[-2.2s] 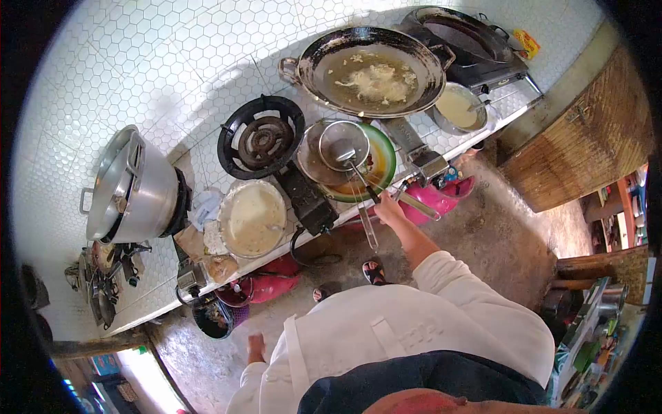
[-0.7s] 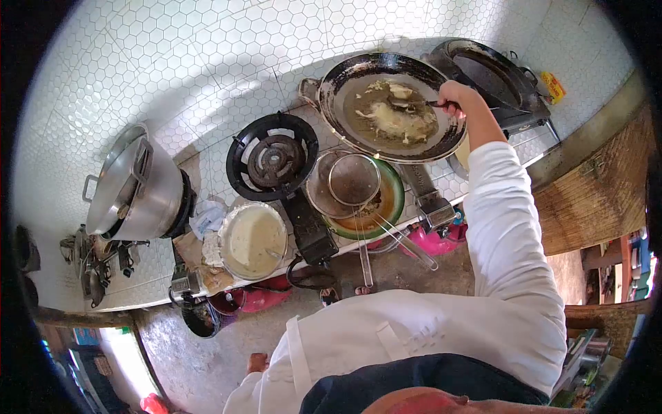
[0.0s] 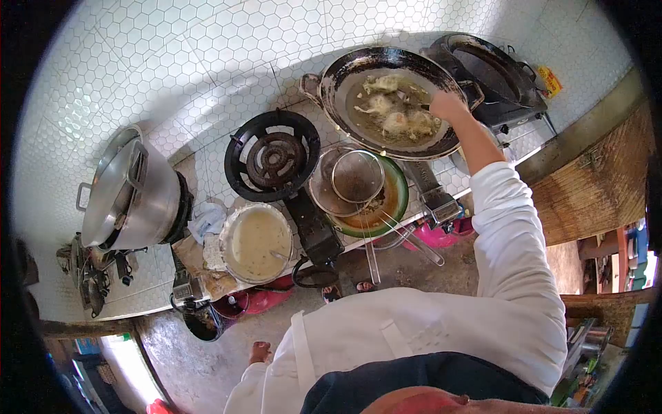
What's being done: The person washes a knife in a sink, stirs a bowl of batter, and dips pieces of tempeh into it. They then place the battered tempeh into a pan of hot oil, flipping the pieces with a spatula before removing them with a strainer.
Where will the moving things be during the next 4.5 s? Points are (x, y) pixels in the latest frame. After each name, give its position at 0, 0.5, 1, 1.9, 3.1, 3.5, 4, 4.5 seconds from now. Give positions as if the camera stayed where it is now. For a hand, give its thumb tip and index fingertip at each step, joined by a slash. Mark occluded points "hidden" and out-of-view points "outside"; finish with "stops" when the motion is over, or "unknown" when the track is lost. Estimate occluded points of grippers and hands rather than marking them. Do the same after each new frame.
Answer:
metal spatula with black handle: (416, 105) (395, 105) (432, 124) (429, 106) (391, 98) (430, 127) (416, 131) (371, 219)
left hand: (271, 352)/(270, 348) (273, 349)/(270, 344) (276, 348)/(274, 343) (290, 357)/(287, 352) (286, 349)/(285, 350) (290, 353)/(288, 349) (300, 354)/(296, 354) (283, 372)/(285, 369)
right hand: (435, 106)/(439, 105) (426, 116)/(426, 116) (456, 137)/(455, 129) (448, 111)/(447, 108) (424, 109)/(422, 104) (454, 130)/(452, 125) (450, 174)/(447, 161) (388, 246)/(394, 236)

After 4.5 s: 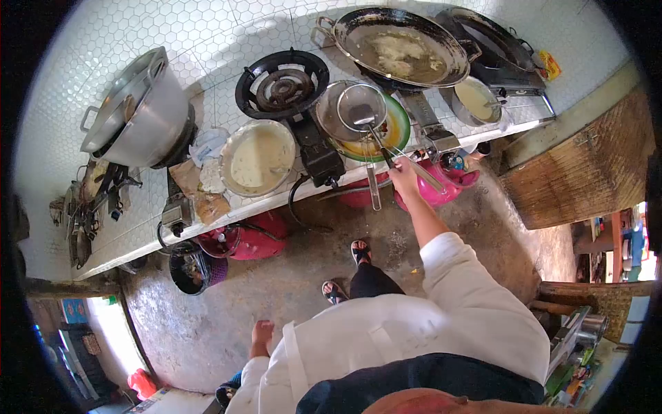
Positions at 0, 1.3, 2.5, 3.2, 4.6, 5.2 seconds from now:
metal spatula with black handle: (374, 137) (319, 123) stops
metal batter spoon: (280, 171) (253, 144) (253, 155) hidden (276, 147) (264, 160)
flat tempeh slice: (211, 176) (211, 176) (207, 174) (255, 137) (252, 158) hidden
left hand: (268, 323)/(270, 321) (209, 182)/(201, 179) (193, 188)/(193, 179) (177, 184)/(182, 175) (241, 192)/(237, 190) (240, 193)/(235, 190)
right hand: (390, 170)/(396, 163) (270, 143)/(275, 140) (203, 177)/(205, 168) (253, 139)/(254, 132) (290, 144)/(295, 143) (277, 153)/(280, 151)

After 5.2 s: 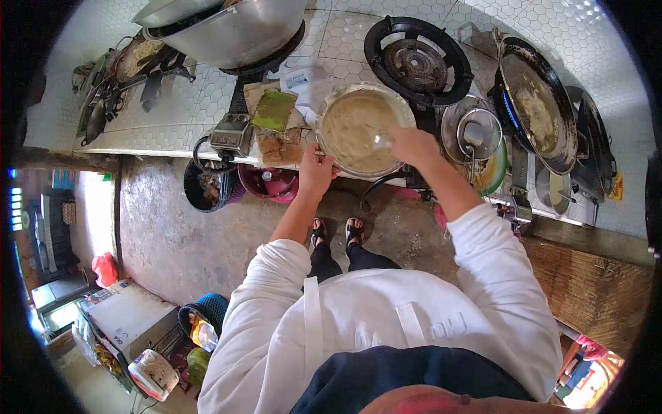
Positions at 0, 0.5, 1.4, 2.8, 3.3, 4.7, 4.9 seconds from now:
metal batter spoon: (381, 139) (394, 105) (397, 115) (400, 113) (394, 127) (564, 122) (566, 119)
flat tempeh slice: hidden hidden hidden (371, 126) (364, 127) (553, 116) (550, 115)
left hand: (331, 157)/(325, 148) (333, 158)/(325, 149) (332, 157)/(326, 149) (361, 111)/(365, 104) (367, 102)/(373, 94) (312, 166)/(295, 143) (331, 165)/(316, 141)
right hand: (399, 141)/(399, 138) (412, 115)/(415, 114) (420, 119)/(421, 116) (417, 128)/(411, 121) (414, 134)/(413, 133) (576, 127)/(575, 128) (578, 124)/(577, 125)

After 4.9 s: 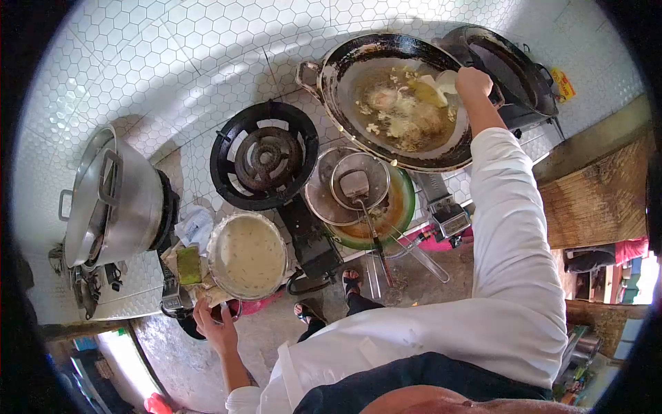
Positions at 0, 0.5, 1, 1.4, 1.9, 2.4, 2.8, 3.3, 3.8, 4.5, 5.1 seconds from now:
metal batter spoon: (451, 82) (437, 74) (281, 238) (247, 261) (272, 271) (272, 271) (272, 271) (272, 271) (272, 271) (247, 260) (262, 238)
flat tempeh slice: hidden hidden hidden hidden hidden hidden hidden (338, 278) (296, 251) (239, 256) (239, 256)
banana leaf and paper wrapper: (207, 294) (207, 294) (207, 294) (207, 294) (221, 281) (269, 288) (296, 283) (323, 283) (194, 279) (193, 249) (199, 254)
left hand: (224, 310)/(205, 300) (217, 313)/(202, 305) (194, 279)/(181, 269) (185, 274)/(176, 266) (192, 305)/(193, 292) (237, 305)/(245, 303) (291, 302)/(297, 299) (307, 297)/(312, 293) (182, 303)/(184, 298) (191, 271)/(179, 263) (186, 272)/(185, 273)
right hand: (465, 79)/(466, 79) (458, 101)/(463, 108) (293, 250)/(296, 247) (238, 274)/(232, 260) (206, 285)/(203, 266) (262, 293)/(259, 274) (300, 306)/(295, 291) (346, 288)/(340, 278) (297, 253)/(291, 242) (260, 267)/(266, 262) (278, 250)/(286, 249)

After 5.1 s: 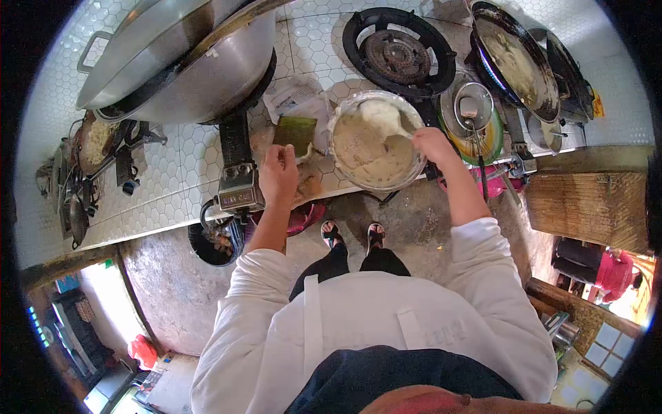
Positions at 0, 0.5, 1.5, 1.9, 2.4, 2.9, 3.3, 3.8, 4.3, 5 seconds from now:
metal batter spoon: (396, 126) (398, 152) (400, 120) (404, 124) (424, 111) (407, 132) (416, 136) (549, 90) (519, 42) (504, 49)
flat tempeh slice: (359, 143) hidden hidden (366, 138) (374, 148) (379, 143) (372, 133) (526, 58) (501, 32) (496, 39)
left hand: (291, 149)/(283, 152) (295, 158)/(284, 155) (331, 171)/(322, 169) (359, 143)/(357, 133) (370, 156)/(370, 145) (376, 139)/(377, 130) (366, 112)/(365, 92) (324, 182)/(311, 165) (373, 192)/(363, 181) (362, 194)/(350, 183)
right hand: (415, 142)/(416, 144) (413, 152)/(415, 154) (423, 114)/(421, 110) (424, 124)/(420, 121) (443, 125)/(442, 121) (424, 131)/(422, 128) (433, 140)/(434, 143) (552, 105)/(555, 107) (530, 46)/(528, 46) (527, 74)/(524, 74)

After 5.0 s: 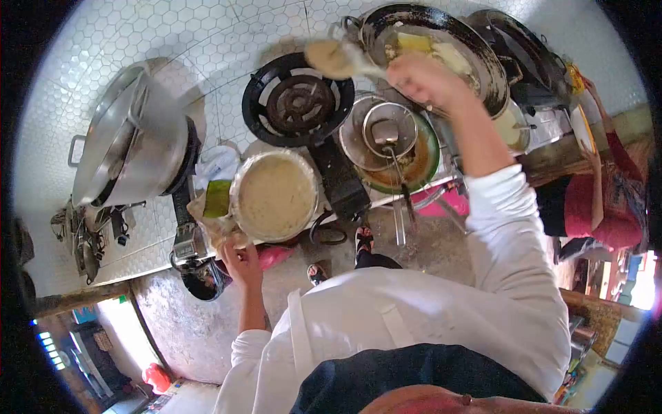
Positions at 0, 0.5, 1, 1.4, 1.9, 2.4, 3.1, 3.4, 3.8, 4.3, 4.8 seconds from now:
metal spatula with black handle: (396, 166) (396, 166) (398, 163) (404, 173) (467, 72) (460, 76) (441, 72) (436, 56) (435, 45) (427, 52) (441, 62)
metal batter spoon: (350, 64) (294, 194) (304, 200) stops
flat tempeh slice: (414, 42) (414, 42) (414, 42) (414, 42) (414, 42) (414, 42) (414, 42) (420, 40) (424, 43) (430, 43) (430, 43)
golden battered fritters: (429, 71) (429, 71) (429, 71) (429, 71) (429, 71) (437, 79) (435, 72) (442, 70) (442, 70) (442, 70) (436, 72)
left hand: (247, 247)/(234, 239) (223, 283)/(212, 276) (218, 309)/(208, 299) (228, 321)/(221, 316) (265, 324)/(266, 320) (289, 333)/(284, 331) (270, 309)/(263, 306) (267, 307)/(260, 303) (265, 300)/(261, 299) (269, 300)/(264, 298) (274, 304)/(268, 300)
right hand: (392, 78)/(392, 80) (319, 200)/(325, 195) (406, 211)/(415, 203) (437, 220)/(438, 229) (499, 111)/(497, 108) (495, 97)/(495, 96) (469, 93)/(474, 94) (463, 81)/(469, 84) (463, 68)/(467, 63) (468, 81)/(467, 68) (475, 77)/(473, 72)

